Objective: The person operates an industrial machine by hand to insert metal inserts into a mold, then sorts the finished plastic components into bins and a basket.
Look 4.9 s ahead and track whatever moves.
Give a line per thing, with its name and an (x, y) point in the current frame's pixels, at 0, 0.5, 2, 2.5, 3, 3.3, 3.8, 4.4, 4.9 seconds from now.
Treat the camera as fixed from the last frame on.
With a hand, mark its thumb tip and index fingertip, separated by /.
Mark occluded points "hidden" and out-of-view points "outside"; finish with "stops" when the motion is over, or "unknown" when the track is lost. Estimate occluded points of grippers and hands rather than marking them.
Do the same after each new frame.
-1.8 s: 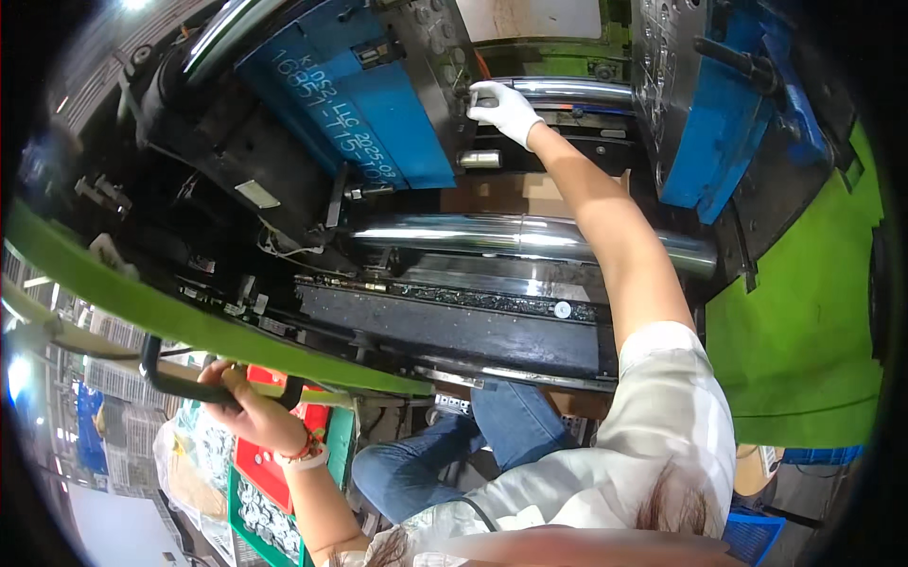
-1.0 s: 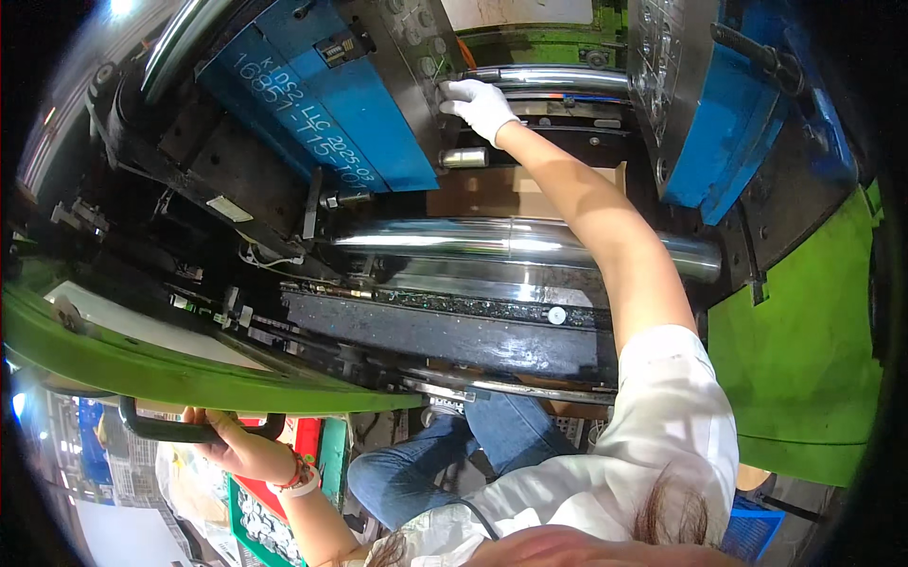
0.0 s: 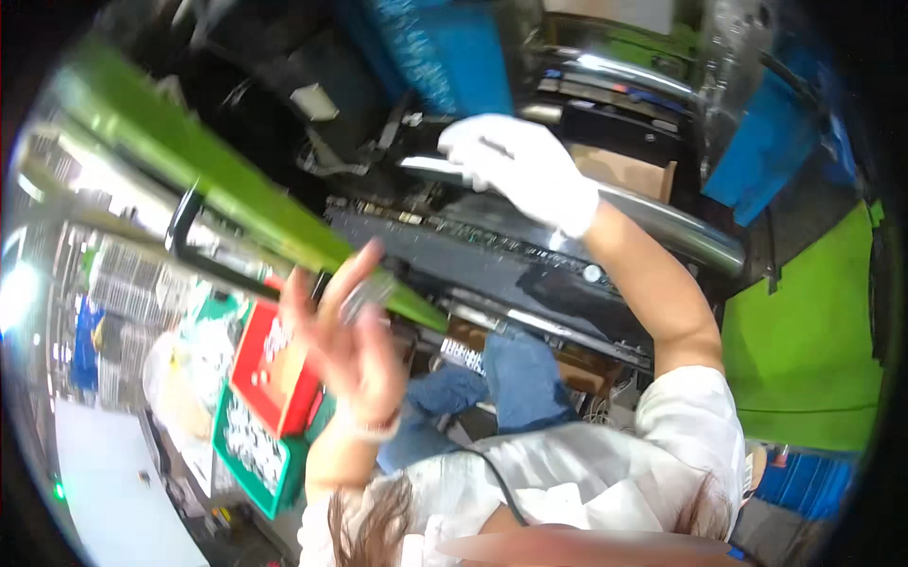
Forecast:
green sliding safety door: (234, 191) (234, 191) (234, 191) (271, 218) (273, 226) (268, 225) (267, 222) (266, 210) (268, 212)
round metal insert: (366, 298) (432, 257) (570, 48) (553, 48) (547, 43) (545, 45) (548, 47) (544, 44) (542, 44)
left hand: (371, 300)/(307, 251) (422, 274)/(416, 254) (195, 298)/(180, 285) (217, 269)/(213, 258) (213, 277)/(211, 271) (216, 278)/(209, 273) (215, 273)/(207, 268) (217, 267)/(223, 269) (226, 266)/(217, 257)
right hand: (482, 144)/(467, 130) (449, 250)/(439, 243) (565, 52)/(571, 43) (549, 57)/(556, 45) (545, 53)/(552, 38) (543, 51)/(548, 41) (547, 50)/(548, 45) (543, 48)/(545, 42) (539, 46)/(542, 41)

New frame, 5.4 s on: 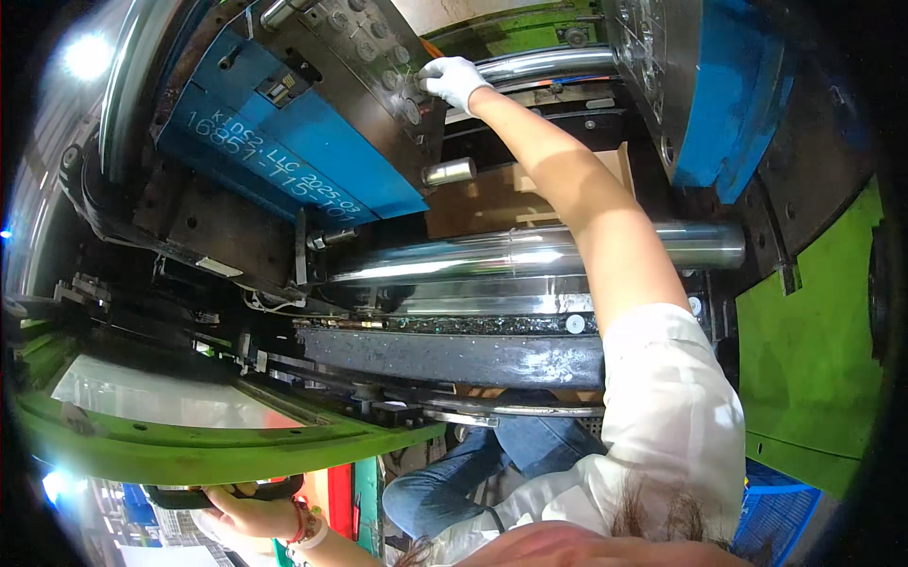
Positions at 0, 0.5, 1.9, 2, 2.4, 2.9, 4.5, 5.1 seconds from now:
green sliding safety door: (206, 442) (207, 442) (210, 445) (210, 444) (208, 447) (209, 447) (256, 441) (165, 403)
yellow and blue mallet: hidden hidden hidden hidden hidden hidden (717, 468) (661, 455)
left hand: (206, 482)/(193, 470) (205, 480)/(197, 462) (216, 484)/(205, 478) (212, 486)/(206, 478) (210, 486)/(199, 477) (217, 484)/(204, 479) (176, 412)/(175, 402) (215, 437)/(206, 432)
right hand: (421, 85)/(421, 75) (426, 84)/(427, 76) (424, 84)/(423, 76) (423, 84)/(422, 76) (425, 84)/(423, 75) (425, 86)/(423, 76) (699, 497)/(708, 506) (667, 488)/(678, 478)

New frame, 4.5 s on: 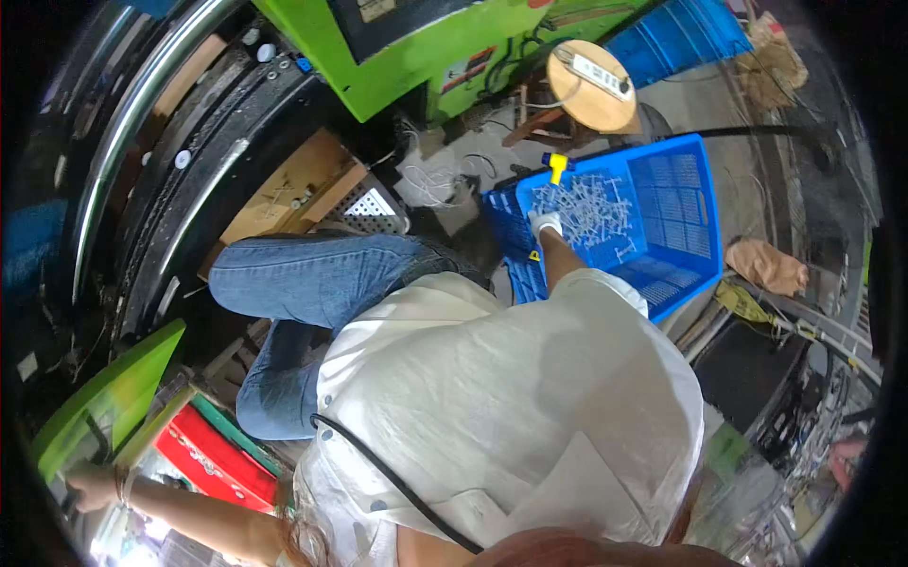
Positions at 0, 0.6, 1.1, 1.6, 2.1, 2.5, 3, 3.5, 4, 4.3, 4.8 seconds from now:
green sliding safety door: (106, 408) (49, 417) hidden hidden hidden hidden hidden hidden (43, 419) hidden (45, 422)
yellow and blue mallet: (553, 184) (377, 178) hidden hidden hidden hidden (85, 71) hidden hidden (79, 115) (78, 90)
right hand: (554, 220)/(575, 226) (414, 205)/(421, 188) unknown

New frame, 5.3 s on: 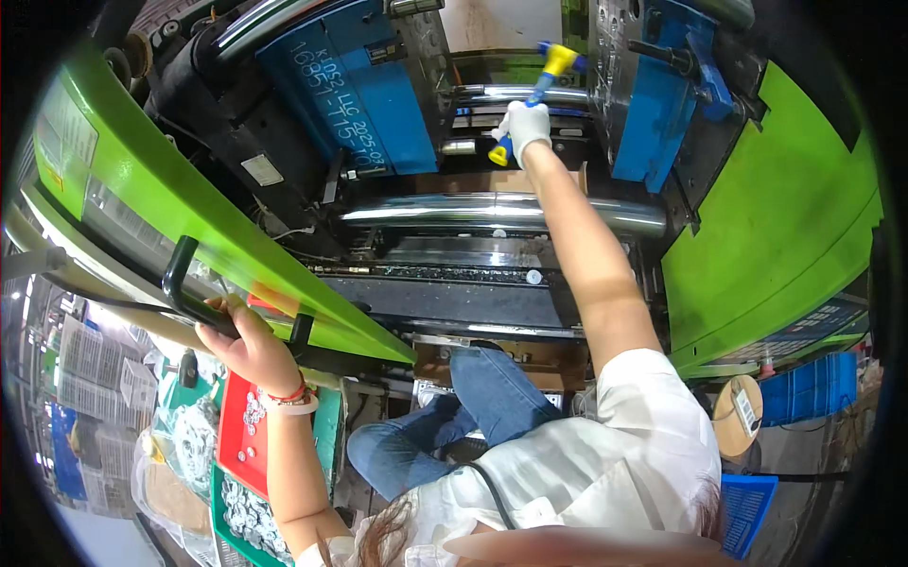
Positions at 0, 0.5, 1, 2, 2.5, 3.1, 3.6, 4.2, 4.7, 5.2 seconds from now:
yellow and blue mallet: (541, 91) (547, 70) (534, 73) (470, 75) (478, 63) (521, 56) (535, 55) (523, 41) (452, 55) (459, 56)
right hand: (510, 105)/(512, 110) (517, 78)/(515, 82) (504, 86)/(508, 89) (465, 98)/(470, 98) (466, 100)/(468, 100) (493, 72)/(496, 77) (502, 74)/(503, 77) (484, 67)/(485, 68) (451, 70)/(458, 70) (456, 81)/(460, 83)

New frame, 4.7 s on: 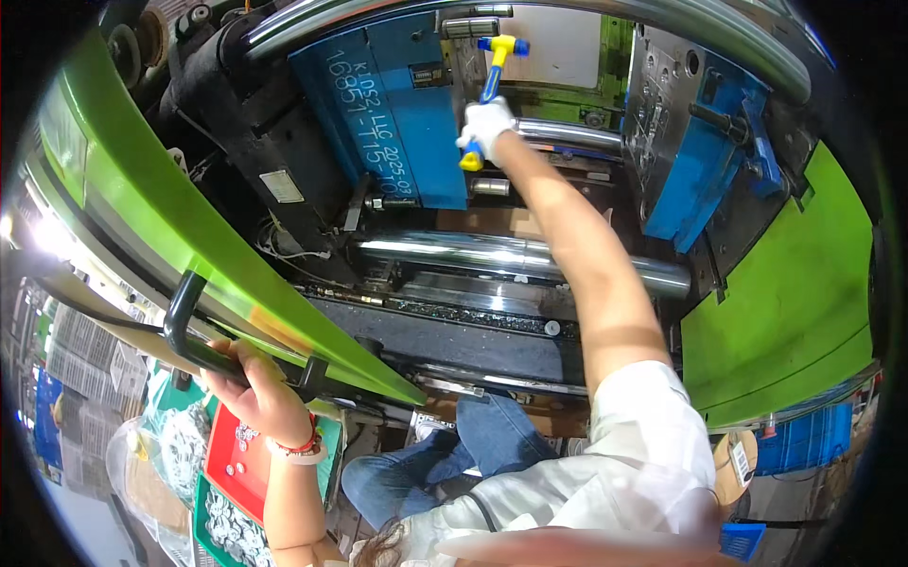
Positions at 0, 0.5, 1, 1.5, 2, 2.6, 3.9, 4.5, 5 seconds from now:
yellow and blue mallet: (491, 85) (499, 86) (518, 77) (539, 99) (560, 119) (502, 152) (551, 143) (498, 170) (499, 141)
right hand: (488, 100)/(496, 102) (492, 114)/(496, 117) (498, 101)/(506, 106) (515, 115)/(517, 120) (526, 130)/(529, 132) (494, 169)/(496, 170) (516, 150)/(516, 150) (488, 184)/(487, 187) (474, 169)/(476, 171)

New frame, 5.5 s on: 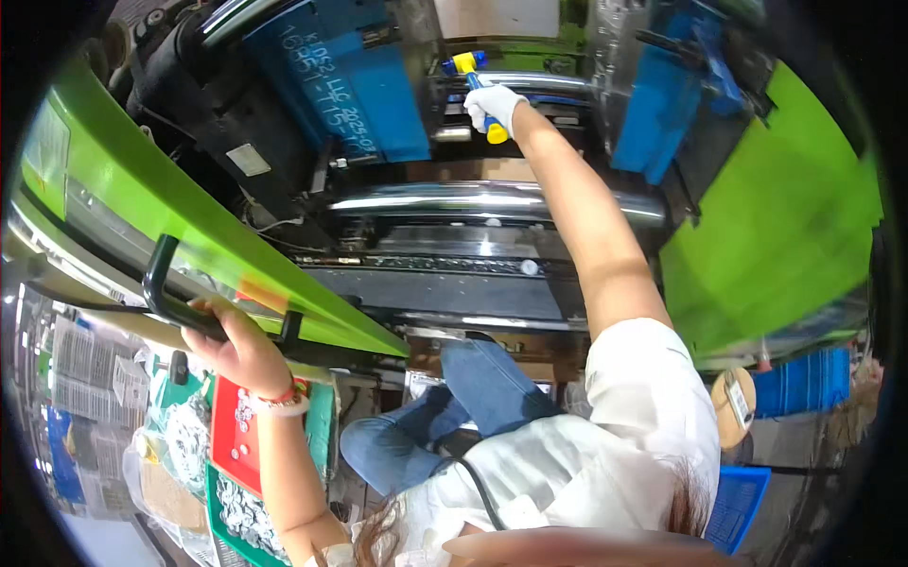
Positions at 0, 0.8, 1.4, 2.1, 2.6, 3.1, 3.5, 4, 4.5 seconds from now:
green sliding safety door: (177, 234) (243, 256) (386, 270) (400, 311) (412, 343) stops
yellow and blue mallet: (475, 86) (652, 459) (647, 469) (650, 476) (655, 481) hidden hidden hidden hidden
clear plastic runner: hidden (485, 320) (485, 320) (485, 320) (485, 320) (485, 320) (485, 320) (515, 334) (613, 405)
left hand: (219, 306)/(206, 295) (204, 240)/(194, 239) (432, 254)/(428, 214) unknown
right hand: (466, 112)/(470, 112) (638, 479)/(644, 481) (630, 482)/(633, 488) (633, 487)/(632, 495) (639, 485)/(658, 493) (553, 381)/(555, 370) (493, 342)/(495, 323) (530, 345)/(536, 344) (625, 403)/(625, 395)

